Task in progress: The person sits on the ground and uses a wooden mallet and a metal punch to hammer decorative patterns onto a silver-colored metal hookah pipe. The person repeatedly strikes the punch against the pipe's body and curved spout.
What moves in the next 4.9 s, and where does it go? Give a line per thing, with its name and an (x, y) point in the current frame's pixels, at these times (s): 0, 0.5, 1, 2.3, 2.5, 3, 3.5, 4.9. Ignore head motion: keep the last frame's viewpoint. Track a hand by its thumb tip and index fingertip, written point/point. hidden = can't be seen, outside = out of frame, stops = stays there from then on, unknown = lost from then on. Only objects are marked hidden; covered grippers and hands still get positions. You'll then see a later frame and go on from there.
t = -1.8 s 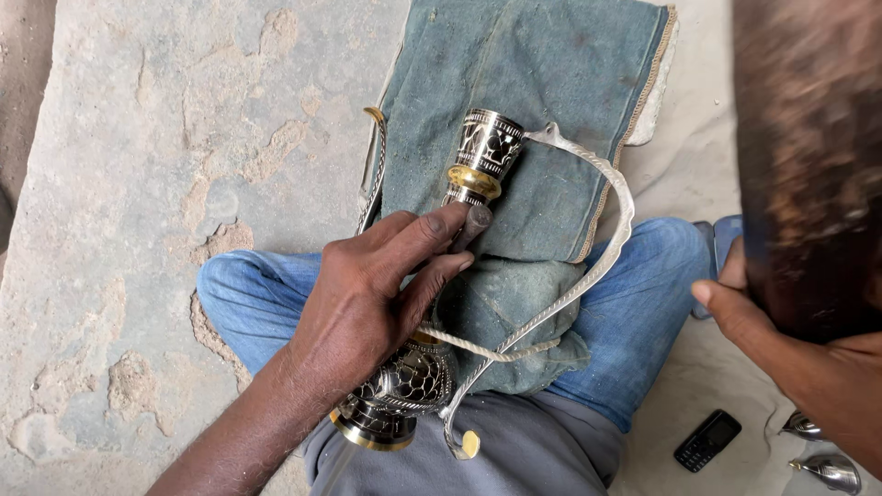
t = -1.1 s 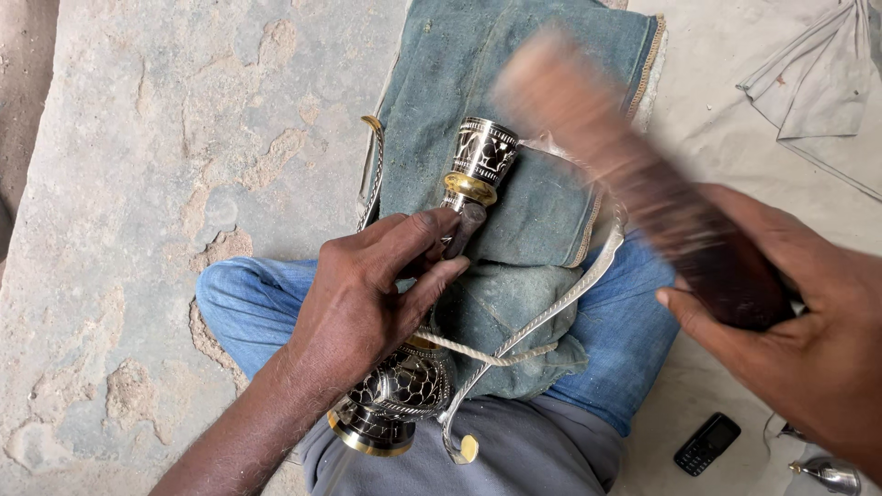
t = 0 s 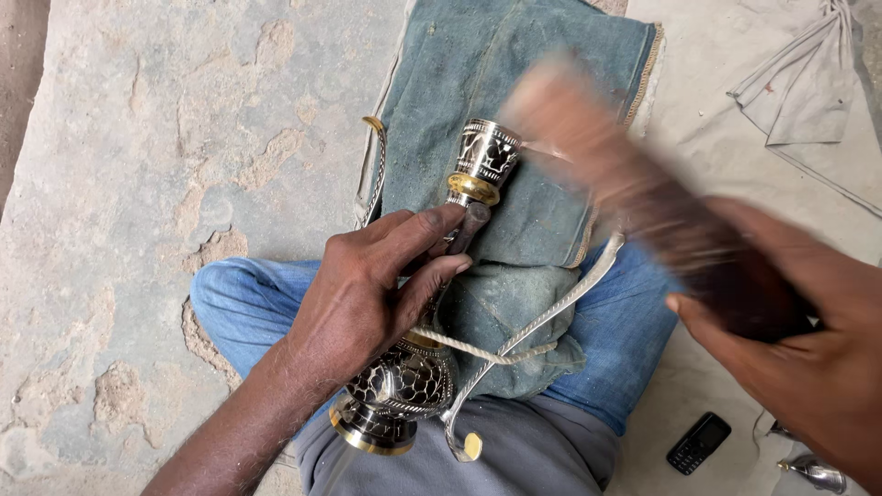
wooden mallet stick: (668, 214) (658, 248) (686, 238) (582, 321) (572, 326) (582, 310) (588, 311) (656, 348)
dark metal punch: (467, 230) (471, 237) (470, 231) (479, 248) (479, 249) (478, 251) (486, 248) (279, 247)
left hand: (466, 269)/(467, 212) (465, 278)/(469, 224) (467, 268)/(461, 224) (454, 284)/(475, 229) (457, 286)/(477, 239) (465, 276)/(482, 232) (467, 280)/(488, 239) (300, 256)/(282, 234)
right hand: (688, 313)/(692, 230) (687, 328)/(700, 233) (702, 322)/(729, 249) (605, 417)/(635, 360) (609, 419)/(638, 361) (618, 407)/(648, 358) (618, 395)/(652, 360) (614, 362)/(627, 350)

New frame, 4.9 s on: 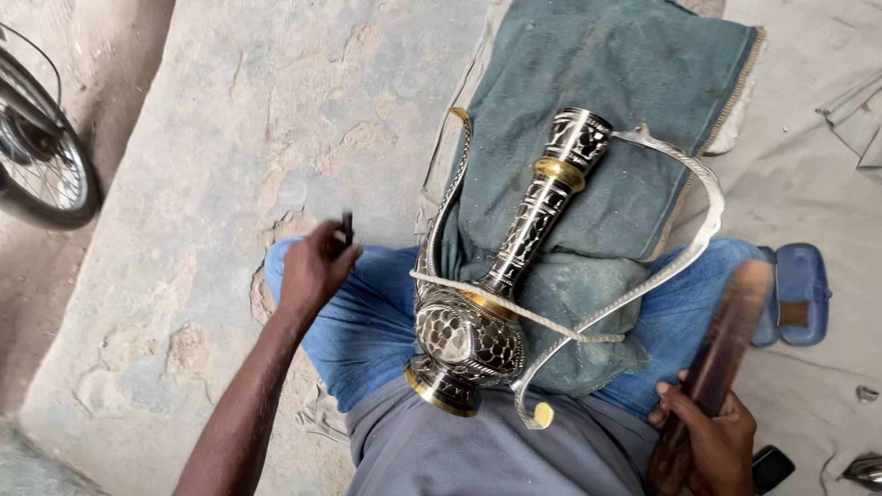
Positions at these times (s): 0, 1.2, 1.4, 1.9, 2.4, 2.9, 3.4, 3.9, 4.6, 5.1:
wooden mallet stick: (714, 372) (798, 349) (838, 351) (792, 348) outside outside (769, 352) (743, 474) (745, 215) (684, 178)
dark metal punch: (346, 230) (542, 279) (557, 299) (559, 305) (568, 311) (561, 312) (533, 312) (508, 179) (542, 179) (553, 186)
left hand: (364, 240)/(349, 219) (506, 317)/(557, 272) (513, 324)/(576, 284) (518, 332)/(580, 295) (526, 335)/(590, 302) (521, 334)/(585, 307) (506, 323)/(554, 304) (515, 218)/(521, 175) (541, 217)/(552, 163) (541, 224)/(552, 173)
right hand: (665, 381)/(680, 371) (717, 386)/(744, 362) (707, 410)/(747, 372) (841, 407)/(864, 344) outside outside (869, 411)/outside (595, 406)/(629, 379) (768, 316)/(829, 233) (738, 293)/(782, 178)

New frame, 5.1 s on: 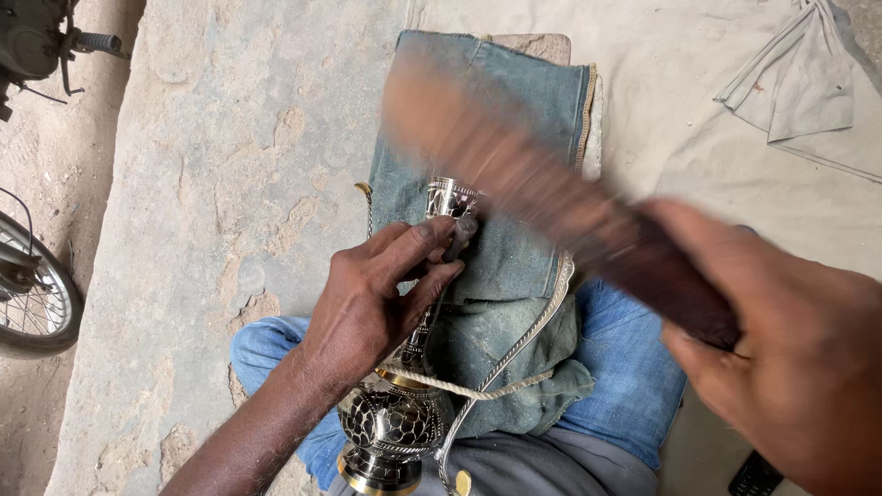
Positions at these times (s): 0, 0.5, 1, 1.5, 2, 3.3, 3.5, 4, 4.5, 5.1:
wooden mallet stick: (572, 209) (556, 234) (549, 179) (574, 148) (533, 214) (548, 207) (539, 197) (566, 165) (562, 160) (498, 207)
right hand: (648, 308)/(652, 196) (635, 294)/(635, 189) (616, 289)/(613, 180) (586, 257)/(577, 153) (626, 277)/(605, 188) (637, 318)/(627, 205) (629, 315)/(618, 204) (605, 307)/(626, 219) (614, 311)/(633, 244) (591, 314)/(602, 242)

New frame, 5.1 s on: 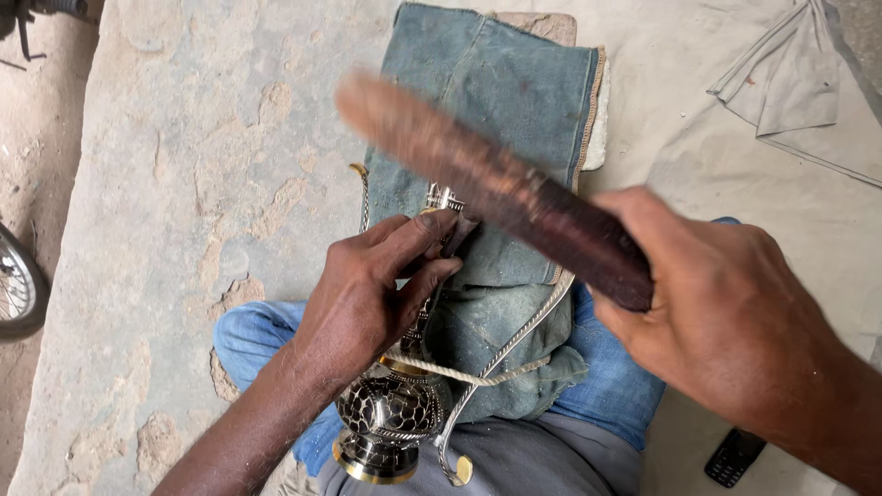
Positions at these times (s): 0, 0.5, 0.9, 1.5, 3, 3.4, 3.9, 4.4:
wooden mallet stick: (499, 190) (516, 215) (508, 175) (530, 178) (590, 193) (554, 244) (757, 202) (650, 334)
dark metal punch: (459, 236) (458, 243) (468, 234) (474, 236) (478, 239) (471, 248) (315, 203) (365, 218)
left hand: (458, 268)/(459, 215) (462, 270)/(467, 214) (462, 271)/(471, 215) (465, 273)/(474, 219) (465, 277)/(475, 231) (467, 275)/(480, 231) (345, 243)/(325, 197) (381, 244)/(371, 222)
right hand: (590, 300)/(603, 228) (608, 279)/(635, 213) (611, 294)/(624, 233) (595, 306)/(611, 238) (617, 338)/(639, 287) (616, 337)/(643, 273) (667, 302)/(692, 264) (610, 361)/(624, 338)

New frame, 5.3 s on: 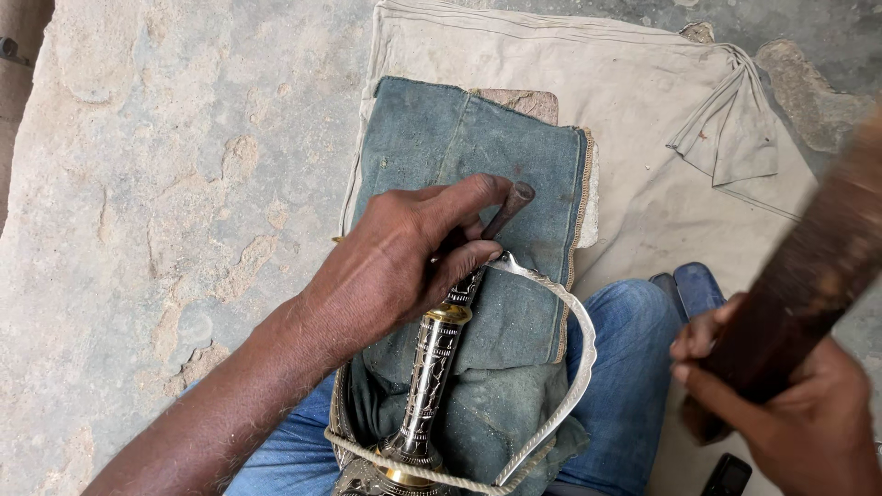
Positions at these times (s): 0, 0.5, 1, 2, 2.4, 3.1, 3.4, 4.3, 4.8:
wooden mallet stick: (799, 282) (675, 236) (787, 207) (838, 271) (867, 78) (820, 85) (712, 170) (773, 305) (700, 332)
dark metal punch: (504, 215) (512, 224) (520, 226) (460, 213) (459, 205) (474, 209) (477, 211) (487, 284) (505, 294)
left hand: (499, 257)/(509, 203) (501, 258)/(518, 203) (503, 260)/(529, 205) (472, 258)/(466, 196) (474, 254)/(456, 185) (483, 257)/(471, 190) (483, 255)/(473, 193) (477, 319)/(487, 262) (489, 325)/(524, 271)
right hand: (691, 374)/(714, 328) (728, 298)/(740, 249) (747, 316)/(771, 278) (753, 289)/(775, 258) (814, 184)/(822, 184) (812, 223)/(769, 170) (804, 204)/(798, 158) (679, 396)/(697, 347) (676, 439)/(694, 381)

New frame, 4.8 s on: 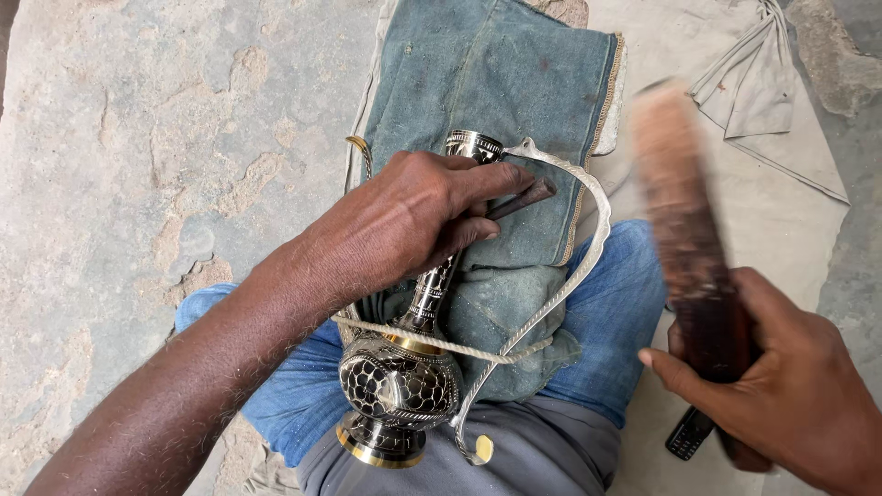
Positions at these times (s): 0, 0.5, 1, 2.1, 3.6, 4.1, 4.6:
wooden mallet stick: (696, 269) (668, 273) (718, 273) (636, 360) hidden hidden hidden
dark metal punch: (517, 203) (520, 203) (523, 206) (289, 294) (351, 226) (337, 266) (352, 333)
engraved silver and black hookah vessel: (427, 298) (427, 298) (427, 298) (427, 298) (456, 296) (465, 287) (464, 295)
white rope loop: (441, 344) (441, 344) (441, 344) (441, 344) (441, 344) (441, 344) (450, 360)
left hand: (498, 232)/(537, 181) (504, 234)/(545, 181) (502, 233)/(542, 182) (302, 291)/(293, 263) (366, 219)/(363, 198) (353, 265)/(356, 248) (368, 339)/(371, 325)
right hand: (661, 367)/(684, 315) (668, 361)/(698, 317) (649, 356)/(677, 316) (594, 361)/(607, 359) (565, 369)/(580, 352) (557, 368)/(559, 343) (549, 384)/(599, 315)

